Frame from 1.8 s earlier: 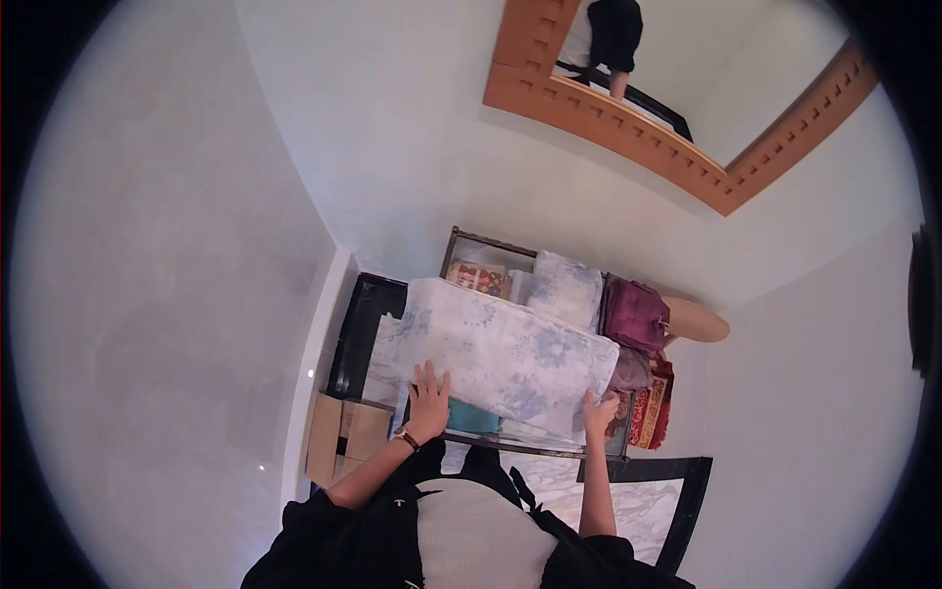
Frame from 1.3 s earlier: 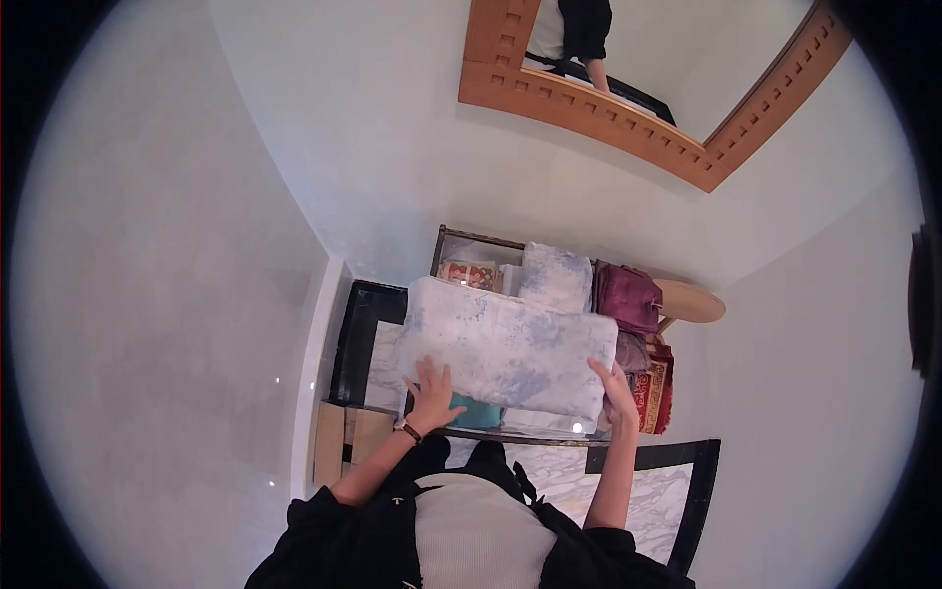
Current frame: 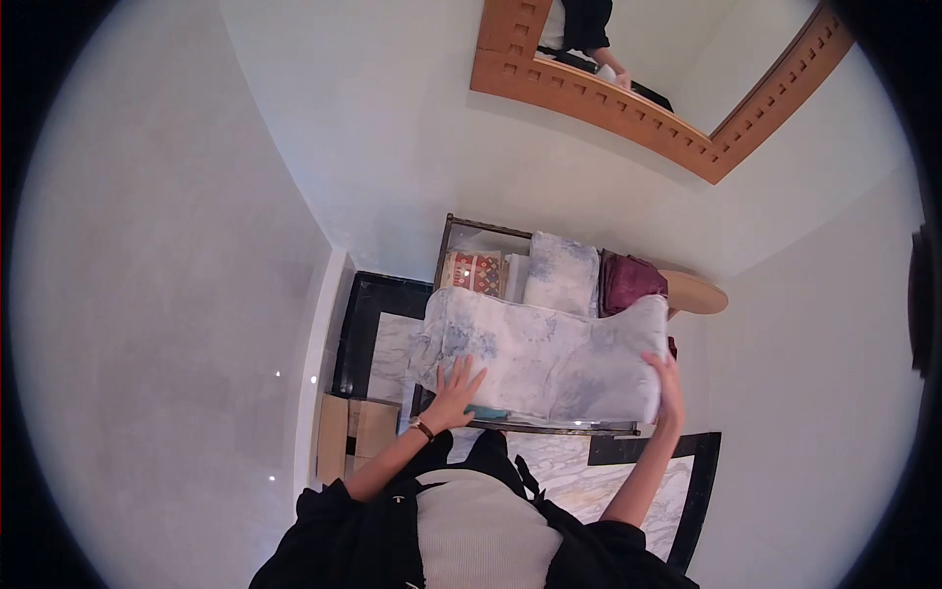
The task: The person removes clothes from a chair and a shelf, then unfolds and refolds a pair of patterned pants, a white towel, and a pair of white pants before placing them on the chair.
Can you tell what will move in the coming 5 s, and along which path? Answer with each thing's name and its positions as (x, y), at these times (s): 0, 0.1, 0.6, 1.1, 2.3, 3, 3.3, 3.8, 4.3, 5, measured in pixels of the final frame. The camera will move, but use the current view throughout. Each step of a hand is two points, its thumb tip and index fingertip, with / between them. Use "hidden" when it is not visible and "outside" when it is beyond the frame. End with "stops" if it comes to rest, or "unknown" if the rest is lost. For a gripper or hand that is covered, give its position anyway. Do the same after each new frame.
blue and white patterned cloth: (530, 356) (522, 356) (507, 346) (500, 343) (504, 341) (500, 341) (487, 340) (486, 346) (516, 339) (597, 342)
left hand: (474, 409)/(483, 368) (473, 397)/(477, 360) (454, 338)/(451, 320) (419, 339)/(420, 317) (461, 359)/(455, 359) (446, 346)/(432, 351) (426, 343)/(416, 341) (438, 349)/(414, 343) (504, 365)/(501, 335) (585, 345)/(581, 319)
right hand: (648, 355)/(645, 345) (608, 353)/(610, 336) (462, 336)/(486, 310) (468, 382)/(476, 352) (485, 351)/(477, 348) (464, 372)/(467, 344) (503, 367)/(521, 343) (526, 372)/(543, 368) (537, 355)/(523, 345) (604, 339)/(601, 328)

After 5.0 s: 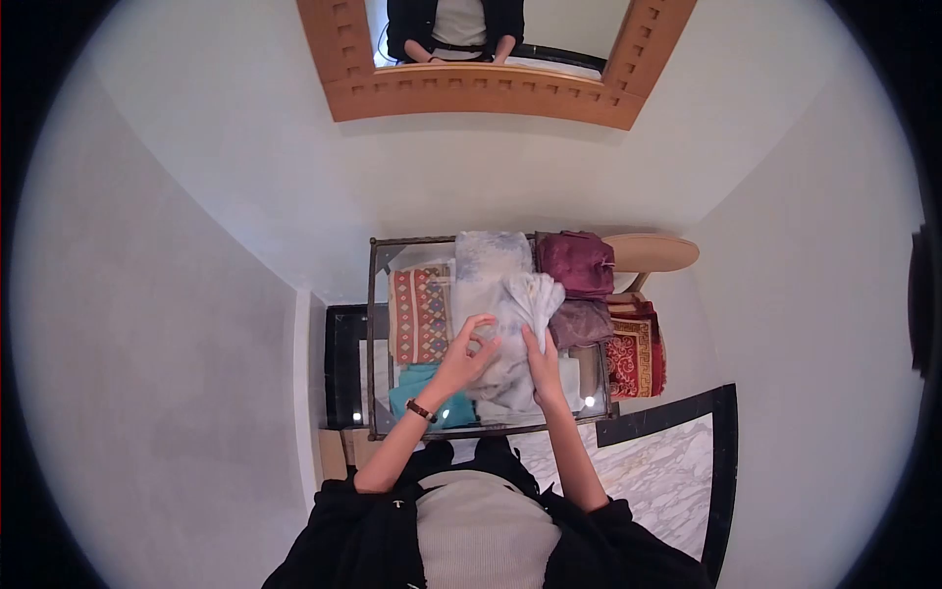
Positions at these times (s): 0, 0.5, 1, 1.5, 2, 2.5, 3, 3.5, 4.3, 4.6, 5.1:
blue and white patterned cloth: (518, 336) (502, 290) (501, 295) (505, 328) (541, 416) (558, 517) (542, 503) (486, 430) (482, 407) (494, 442) (494, 442)
stack of blue and white patterned cloths: (489, 275) (489, 275) (489, 275) (510, 264) (551, 365) hidden hidden hidden hidden hidden hidden
left hand: (498, 343)/(491, 316) (494, 313)/(469, 305) (487, 317)/(455, 309) (488, 353)/(485, 359) (513, 443)/(527, 440) (548, 545)/(553, 535) (526, 520)/(535, 519) (468, 432)/(472, 429) (472, 394)/(461, 381) (512, 452)/(506, 441) (498, 452)/(494, 448)
right hand: (526, 330)/(528, 318) (511, 316)/(513, 292) (516, 331)/(538, 309) (524, 354)/(522, 346) (605, 409)/(564, 417) (569, 507)/(553, 504) (545, 499)/(540, 492) (508, 425)/(510, 413) (494, 408)/(496, 398) (544, 469)/(543, 468) (565, 355)/(589, 307)

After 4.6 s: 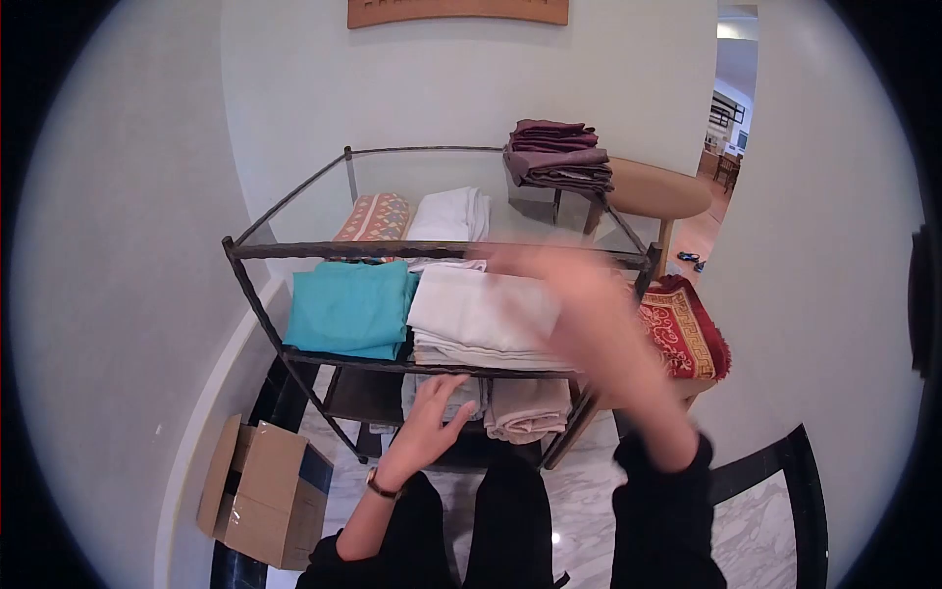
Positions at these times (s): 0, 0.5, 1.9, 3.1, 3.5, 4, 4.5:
stack of burgundy and mauve cloths: (558, 156) (558, 156) (547, 192) (569, 380) (505, 472) (373, 451) (370, 394)
left hand: (467, 410)/(456, 384) (409, 293)/(392, 239) (422, 300)/(415, 264) (519, 385)/(535, 363) (489, 512)/(496, 466) (354, 454)/(362, 445) (342, 350)/(346, 349)
right hand: (512, 303)/(503, 269) (541, 173)/(557, 114) (605, 228)/(571, 187) (707, 360)/(646, 335) (540, 475)/(544, 451) (390, 449)/(400, 433) (389, 359)/(403, 343)

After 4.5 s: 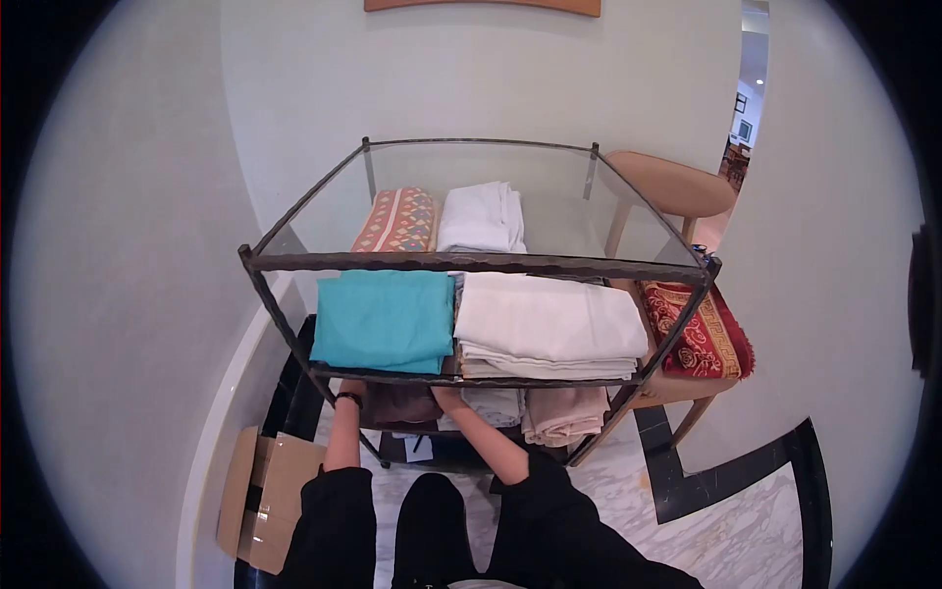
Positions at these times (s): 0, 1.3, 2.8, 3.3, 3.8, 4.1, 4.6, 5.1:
stack of burgundy and mauve cloths: (400, 403) (435, 400) stops
folded off-white cloth: (549, 324) (549, 324) (575, 324) (589, 399) (667, 498) (777, 373) (708, 323) (710, 324)
left hand: (366, 356)/(368, 354) (475, 436)/(464, 400) (508, 319)/(530, 296) (537, 427)/(527, 396) (480, 415)/(458, 353) (409, 421)/(379, 370) (384, 384)/(353, 364) (391, 348)/(385, 342)
right hand: (420, 366)/(434, 348) (552, 383)/(552, 352) (548, 373)/(567, 301) (598, 422)/(567, 366) (697, 492)/(664, 472) (805, 360)/(792, 344) (672, 320)/(693, 311) (673, 322)/(691, 314)

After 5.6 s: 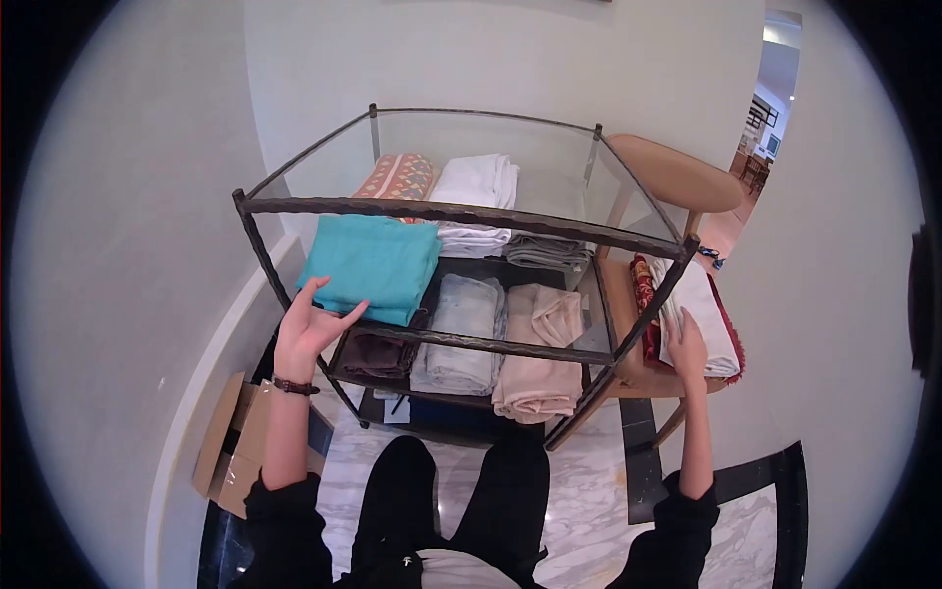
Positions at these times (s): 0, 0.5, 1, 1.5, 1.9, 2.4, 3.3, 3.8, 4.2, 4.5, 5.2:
folded off-white cloth: (701, 318) (695, 352) stops
folded turquoise cloth: (371, 267) (371, 257) (414, 294) (575, 435) (650, 453) (743, 284) (699, 268) stops
folded gray cloth: (552, 221) (552, 221) (552, 221) (552, 221) (552, 221) (552, 221) (552, 221) (552, 221) (548, 220) (548, 258) (548, 335)
left hand: (325, 279)/(333, 279) (359, 263)/(356, 272) (369, 311)/(377, 309) (512, 459)/(515, 422) (532, 468)/(550, 457) (458, 457)/(476, 454) (452, 457)/(466, 457) (450, 466)/(466, 463) (440, 466)/(455, 466) (440, 470)/(456, 471) unknown
right hand: (673, 321)/(685, 310) (638, 371)/(637, 351) (567, 423)/(559, 398) (609, 441)/(583, 435) (673, 455)/(662, 441) (769, 295)/(758, 289) (589, 353)/(584, 348) (546, 219)/(576, 233) (551, 227)/(572, 244) (548, 270)/(579, 293) (569, 373)/(556, 375)

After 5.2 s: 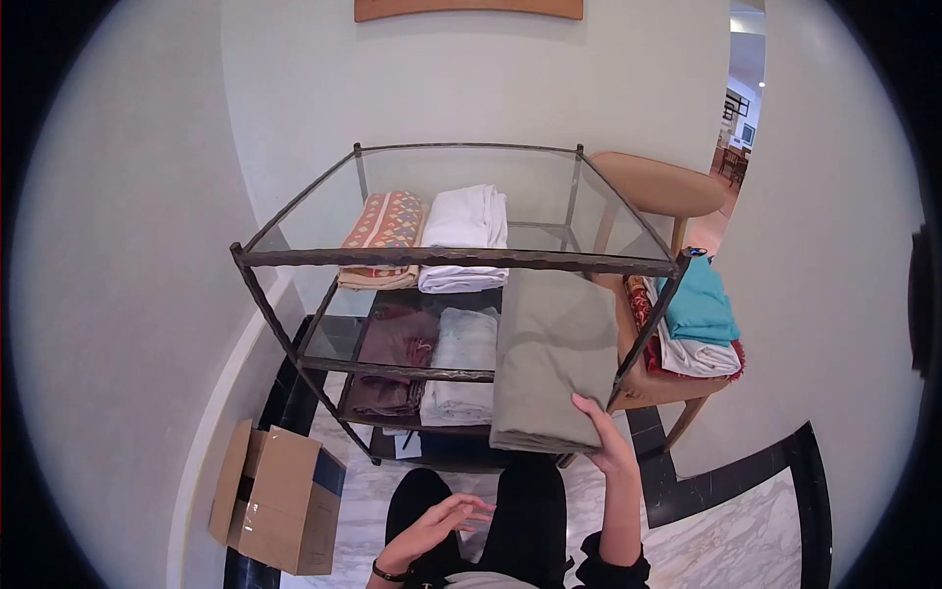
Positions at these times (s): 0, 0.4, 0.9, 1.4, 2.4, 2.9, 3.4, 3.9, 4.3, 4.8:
folded gray cloth: (555, 362) (604, 457) (771, 316) (708, 292) stops
folded bright white towels: (464, 236) (464, 236) (464, 236) (464, 236) (464, 236) (467, 236) (518, 306) (573, 442) (671, 502) (776, 270)
right hand: (579, 396)/(565, 398) (666, 505)/(668, 490) (816, 363)/(805, 352) (738, 305)/(717, 319) (500, 282)/(508, 270) (469, 249)/(491, 256) (537, 311)/(532, 323) (621, 462)/(601, 472) (746, 507)/(731, 500) (823, 308)/(809, 300)

